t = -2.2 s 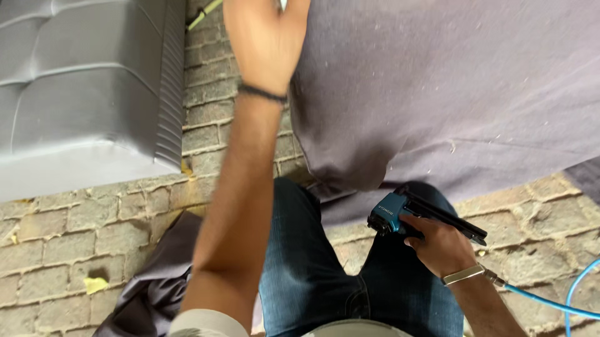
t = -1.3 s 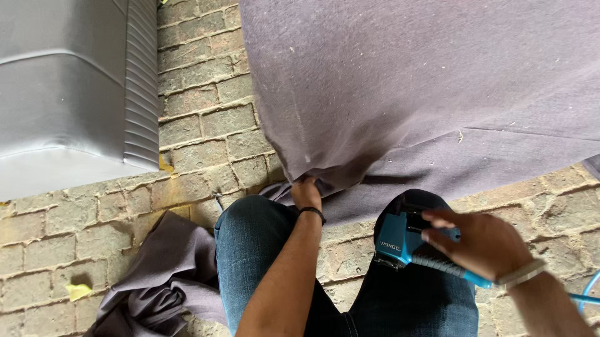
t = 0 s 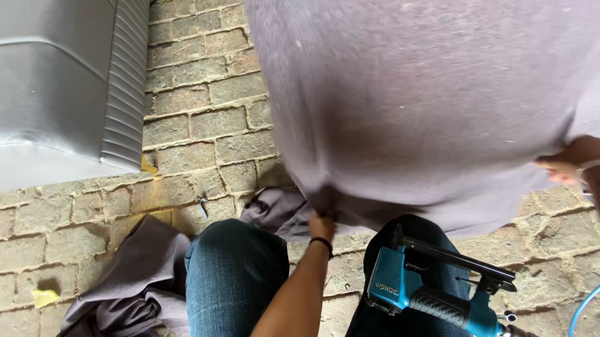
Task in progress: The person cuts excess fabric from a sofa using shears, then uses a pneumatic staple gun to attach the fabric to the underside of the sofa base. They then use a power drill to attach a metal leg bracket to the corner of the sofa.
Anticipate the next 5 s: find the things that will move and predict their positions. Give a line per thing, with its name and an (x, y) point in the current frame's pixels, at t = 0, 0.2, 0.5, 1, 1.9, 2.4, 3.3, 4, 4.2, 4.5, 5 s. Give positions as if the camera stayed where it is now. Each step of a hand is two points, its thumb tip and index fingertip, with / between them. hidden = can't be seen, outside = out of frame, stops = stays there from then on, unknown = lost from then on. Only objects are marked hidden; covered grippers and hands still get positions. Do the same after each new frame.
teal pneumatic staple gun: (436, 286) (436, 286) (436, 286) (436, 286) (436, 286) (420, 257) (348, 170) (387, 169) (420, 167) (458, 182) (450, 151)
mauve sofa backing fabric: (422, 112) (412, 108) (412, 104) (402, 91) (426, 66) (437, 101) (416, 108) hidden hidden hidden hidden
light blue air hose: (583, 307) (583, 307) hidden hidden hidden hidden (502, 126) (598, 167) outside hidden hidden
left hand: (327, 209)/(332, 210) (314, 200)/(315, 200) (312, 196)/(318, 202) (339, 186)/(334, 189) (334, 172)/(324, 166) (333, 159)/(311, 154) (315, 159)/(313, 153) (324, 135)/(299, 120) (340, 74)/(291, 55) (324, 83)/(298, 84) (335, 94)/(292, 103)
right hand: (525, 165)/(536, 166) (405, 189)/(397, 181) (334, 187)/(309, 182) (331, 187)/(333, 187) (331, 111)/(333, 94) (421, 294)/(422, 253) (344, 185)/(339, 163) (387, 181)/(394, 134) (418, 184)/(436, 118) (445, 194)/(470, 113) (438, 169)/(463, 129)

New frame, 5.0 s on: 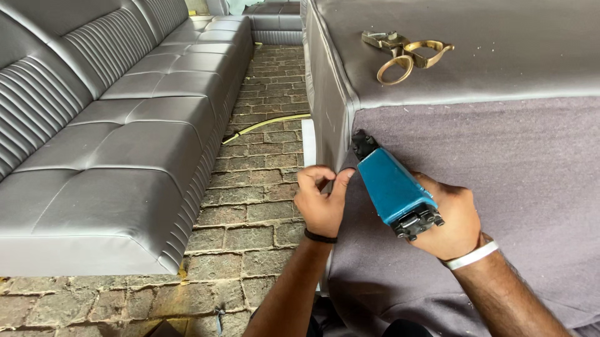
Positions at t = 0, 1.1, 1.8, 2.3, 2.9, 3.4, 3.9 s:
teal pneumatic staple gun: (396, 189) (365, 213) (357, 236) (352, 248) (351, 258) (352, 259) (354, 262)
light blue air hose: hidden (473, 227) (476, 232) (481, 241) (498, 250) (497, 248) (506, 247)
left hand: (350, 172)/(330, 172) (331, 215)/(323, 198) (310, 229)/(312, 223) stops
right hand: (395, 210)/(404, 193) (365, 245)/(370, 200) (356, 253)/(361, 226) (351, 263)/(355, 242) (348, 282)/(354, 251) (347, 280)/(351, 250) (351, 279)/(350, 254)

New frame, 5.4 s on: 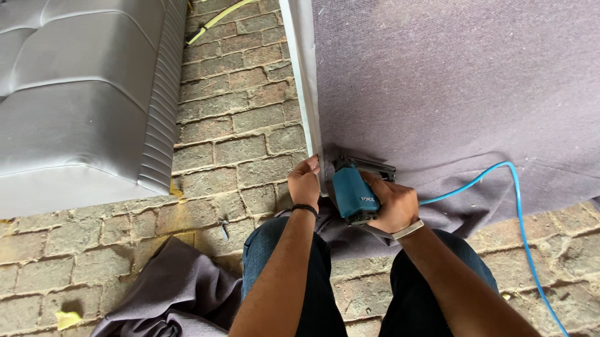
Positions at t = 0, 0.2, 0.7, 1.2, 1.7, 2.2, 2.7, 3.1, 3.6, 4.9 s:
teal pneumatic staple gun: (358, 187) (351, 178) (347, 173) (357, 191) (544, 232) hidden hidden hidden hidden hidden
light blue air hose: (511, 166) (508, 167) (493, 165) (509, 145) outside hidden hidden hidden hidden hidden
left hand: (312, 180)/(318, 156) (314, 177)/(322, 155) (311, 180)/(318, 160) (310, 184)/(313, 166) (334, 250)/(345, 234) (421, 314)/(434, 293) unknown
right hand: (352, 206)/(363, 169) (347, 197)/(355, 162) (345, 195)/(354, 159) (349, 208)/(368, 165) (522, 274)/(569, 226) unknown

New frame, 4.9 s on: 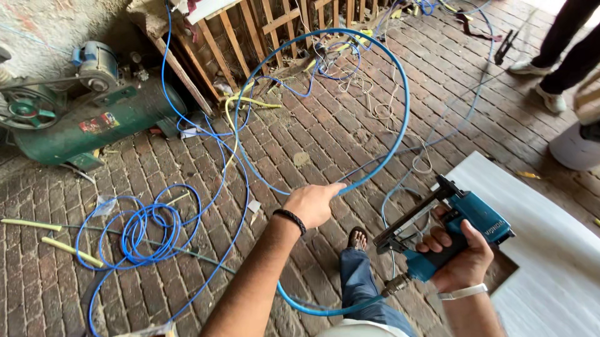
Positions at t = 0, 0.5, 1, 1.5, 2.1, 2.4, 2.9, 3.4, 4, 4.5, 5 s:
teal pneumatic staple gun: (450, 229) (404, 97) (408, 13) outside outside outside outside outside outside outside outside
light blue air hose: (361, 183) (336, 74) outside outside outside outside outside outside outside outside hidden
left hand: (324, 201)/(343, 182) (309, 91)/(322, 84) (331, 8)/(342, 1) (326, 5)/outside outside outside outside outside outside outside outside
right hand: (466, 223)/(438, 211) (412, 78)/(395, 79) outside outside outside outside outside outside outside outside outside

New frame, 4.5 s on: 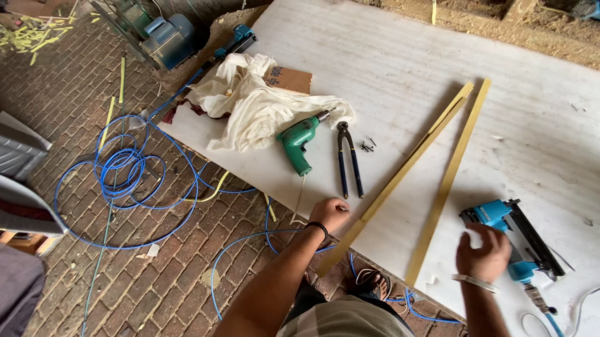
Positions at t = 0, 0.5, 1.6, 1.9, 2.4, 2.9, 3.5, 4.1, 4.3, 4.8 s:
small black screws: (367, 146) (367, 146) (384, 121) (381, 102) (417, 103) (416, 104) (404, 92) hidden hidden hidden
green power drill: (299, 140) (299, 140) (299, 140) (299, 140) (299, 140) (299, 140) (299, 140) (299, 140) (351, 93) (360, 108)
clear plastic bag: hidden hidden hidden hidden hidden hidden hidden hidden (290, 61) (304, 61)
left hand: (348, 212)/(347, 208) (312, 194)/(314, 193) (329, 134)/(334, 135) (369, 102)/(388, 108) (404, 113)/(423, 118) (408, 102)/(425, 110) (394, 93)/(408, 101) (313, 92)/(317, 99) (297, 84)/(299, 92) (303, 70)/(300, 74)
right hand: (467, 234)/(467, 228) (361, 218)/(360, 213) (387, 133)/(382, 137) (388, 122)/(388, 122) (425, 124)/(419, 122) (413, 131)/(418, 130) (410, 108)/(412, 105) (342, 142)/(367, 130) (354, 152)/(391, 139) (362, 165)/(396, 161)

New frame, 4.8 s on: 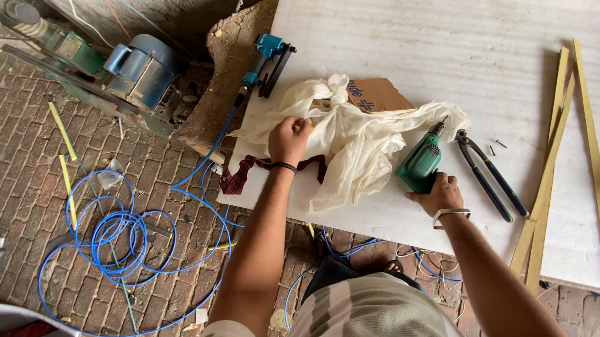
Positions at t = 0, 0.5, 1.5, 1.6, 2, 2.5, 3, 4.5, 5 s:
green power drill: (422, 163) (412, 159) outside outside outside outside outside outside outside
gold metal leg bracket: (311, 125) (264, 161) outside outside outside outside outside outside outside
clear plastic bag: (305, 108) (271, 143) outside outside outside outside outside hidden hidden
left hand: (309, 120)/(303, 123) (233, 166)/(242, 179) outside outside outside outside outside outside outside
right hand: (407, 197)/(439, 178) (399, 194)/(428, 170) outside outside outside outside outside outside outside

